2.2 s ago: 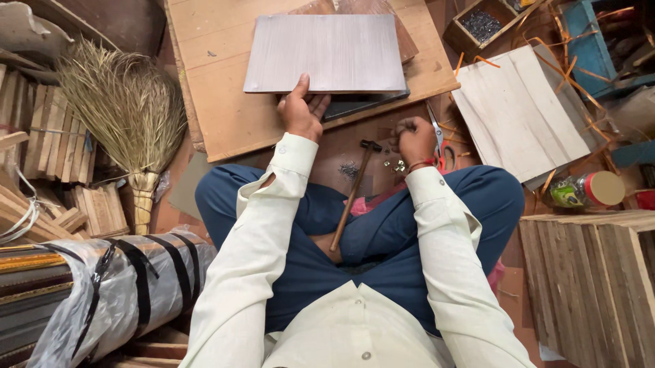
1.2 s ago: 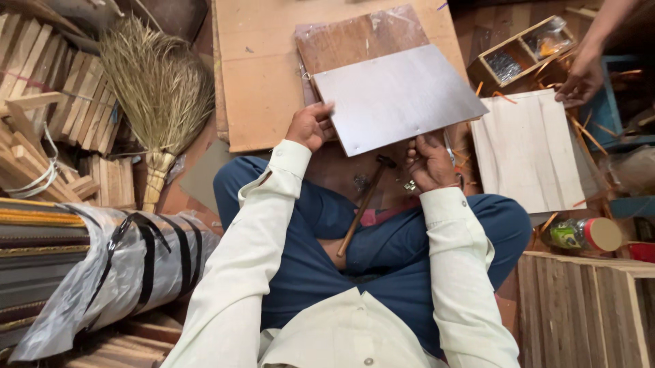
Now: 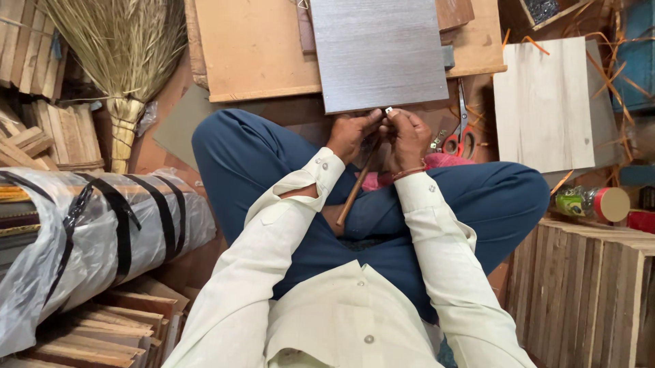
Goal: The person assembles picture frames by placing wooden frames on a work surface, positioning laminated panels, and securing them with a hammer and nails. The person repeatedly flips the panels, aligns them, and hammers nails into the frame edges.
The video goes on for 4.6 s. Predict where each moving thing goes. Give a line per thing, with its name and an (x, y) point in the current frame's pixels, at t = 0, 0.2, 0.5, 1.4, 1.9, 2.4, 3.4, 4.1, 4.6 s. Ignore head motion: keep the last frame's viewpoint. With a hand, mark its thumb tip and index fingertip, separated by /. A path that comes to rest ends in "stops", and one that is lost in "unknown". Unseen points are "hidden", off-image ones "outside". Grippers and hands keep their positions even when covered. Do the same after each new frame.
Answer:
grey laminated framed panel: (379, 46) (382, 48) (384, 47) (386, 51) (378, 51) (378, 54) (379, 56) (361, 33) (384, 32)
small metal picture hanger: (389, 110) (390, 108) (393, 107) (395, 106) (383, 105) (382, 105) (382, 67) stops
left hand: (376, 111)/(379, 112) (376, 113)/(379, 115) (377, 115)/(379, 113) (378, 117)/(379, 119) (382, 116)/(384, 116) (381, 116)/(383, 116) (338, 103)/(336, 96) (320, 53)/(310, 49) (352, 94)/(339, 71)
right hand: (394, 113)/(390, 112) (394, 113)/(390, 113) (396, 114)/(392, 114) (393, 118)/(388, 118) (393, 114)/(388, 113) (393, 113)/(389, 114) (433, 109)/(430, 106) (403, 118)/(403, 114) (402, 121)/(404, 117)

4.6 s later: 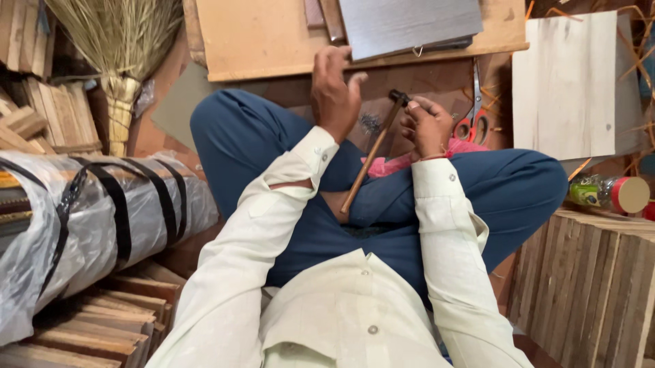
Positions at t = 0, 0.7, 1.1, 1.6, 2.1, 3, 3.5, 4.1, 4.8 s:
grey laminated framed panel: (409, 20) (409, 20) (409, 20) (409, 20) (409, 20) outside outside outside outside
wooden-handled hammer: (374, 149) (379, 149) (400, 143) (406, 143) (407, 145) (446, 72) (411, 82) (420, 77) (417, 79)
left hand: (359, 73)/(346, 48) (360, 93)/(367, 84) (375, 123)/(372, 123) (378, 120)/(380, 118) (380, 28)/(386, 31) (385, 32)/(390, 32) (386, 31)/(389, 34) (371, 31)/(376, 32) (376, 33)/(380, 34)
right hand: (412, 103)/(414, 99) (385, 122)/(398, 114) (393, 123)/(412, 103) (396, 115)/(409, 105) (400, 129)/(399, 122) (422, 150)/(418, 143) (418, 150)/(422, 133) (422, 148)/(428, 130) (422, 145)/(427, 130)

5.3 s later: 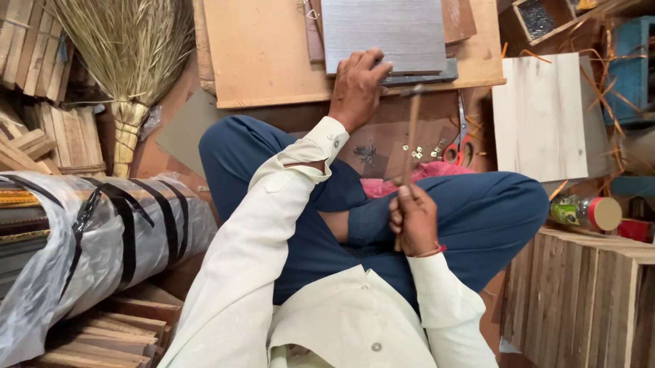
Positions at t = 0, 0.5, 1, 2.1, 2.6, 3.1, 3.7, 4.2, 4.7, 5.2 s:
grey laminated framed panel: (384, 31) outside outside (377, 35) (384, 43) (385, 44) (392, 36) stops
wooden-handled hammer: (409, 153) (373, 179) (361, 186) stops
left hand: (378, 80)/(384, 68) outside outside (328, 67)/(322, 51) (330, 61)/(326, 50) (330, 57)/(325, 50) (372, 136)/(378, 131) (363, 125)/(362, 119) (375, 145)/(379, 140) (362, 111)/(372, 108)
right hand: (405, 188)/(394, 183) (379, 185)/(383, 172) (523, 116)/(498, 104) (427, 95)/(439, 74) (367, 160)/(373, 147) (375, 152)/(377, 148) (379, 149)/(382, 143) (366, 146)/(377, 145) (378, 136)/(376, 139) (372, 142)/(381, 140)

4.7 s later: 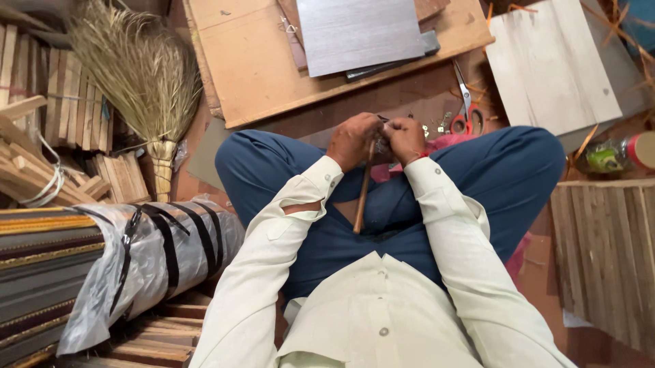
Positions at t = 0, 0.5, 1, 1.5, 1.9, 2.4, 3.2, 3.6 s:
wooden-handled hammer: (365, 179) (365, 179) (382, 162) (419, 111) (395, 91) (398, 84) (391, 84) (391, 90)
left hand: (376, 132)/(379, 126) (356, 103)/(365, 98) (356, 56)/(362, 58) (364, 59)/(367, 58) (367, 58)/(371, 58) (367, 56)/(368, 58) (360, 58)/(363, 56) (361, 58)/(363, 58)
right hand: (383, 125)/(383, 129) (377, 132)/(387, 128) (375, 148)/(380, 146) (410, 157)/(405, 150) (414, 141)/(419, 121) (418, 139)/(422, 116) (424, 131)/(428, 107) (418, 138)/(419, 114)

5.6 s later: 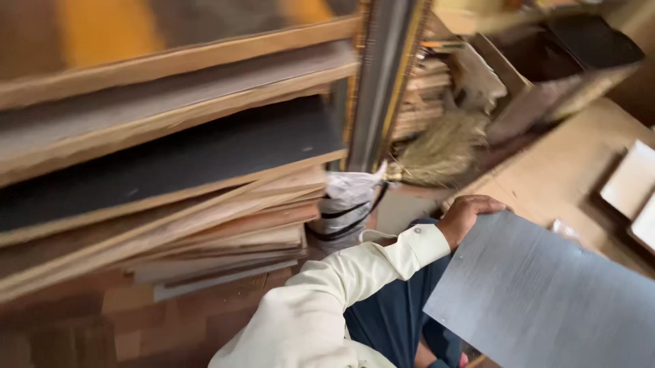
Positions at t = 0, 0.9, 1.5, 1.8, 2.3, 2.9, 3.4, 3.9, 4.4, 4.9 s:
grey laminated framed panel: (548, 302) (162, 33) hidden hidden hidden hidden hidden hidden hidden hidden
open rectangular wooden frame: hidden hidden hidden outside outside outside outside (618, 360) (601, 359) outside
left hand: (496, 209)/(507, 212) (468, 253)/(467, 248) (460, 264)/(464, 264) (486, 294)/(490, 292) (480, 300)/(483, 296) (550, 352)/(562, 353) (502, 291)/(510, 291) (505, 268)/(508, 276) (513, 262)/(516, 271) (535, 275)/(556, 269)
right hand: outside/(650, 285) outside (559, 288)/(565, 266) outside outside outside outside outside outside outside

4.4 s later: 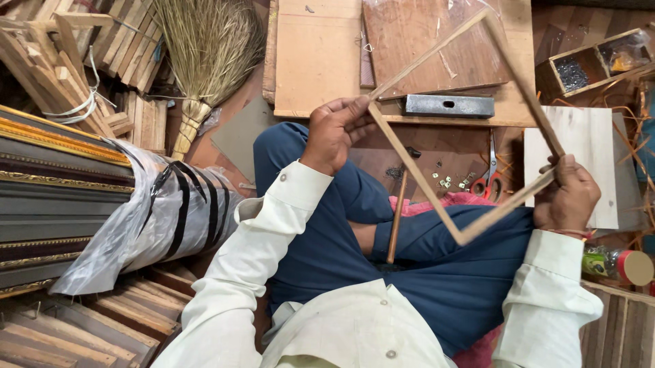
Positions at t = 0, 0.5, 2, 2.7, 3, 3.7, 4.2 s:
wooden-handled hammer: (399, 202) (399, 202) (399, 202) (399, 202) (399, 202) (417, 221) (477, 163)
open rectangular wooden frame: (469, 128) (480, 150) (449, 139) (469, 87) (448, 83) (412, 78) (395, 88)
left hand: (357, 97)/(367, 101) (373, 111)/(380, 90) (341, 90)/(344, 89) (352, 4)/(355, 13) unknown
right hand: (574, 157)/(557, 159) (565, 155)/(576, 150) (539, 165)/(531, 157) (523, 149)/(514, 148) (502, 156)/(500, 151) (409, 189)/(408, 184) (460, 174)/(484, 157)

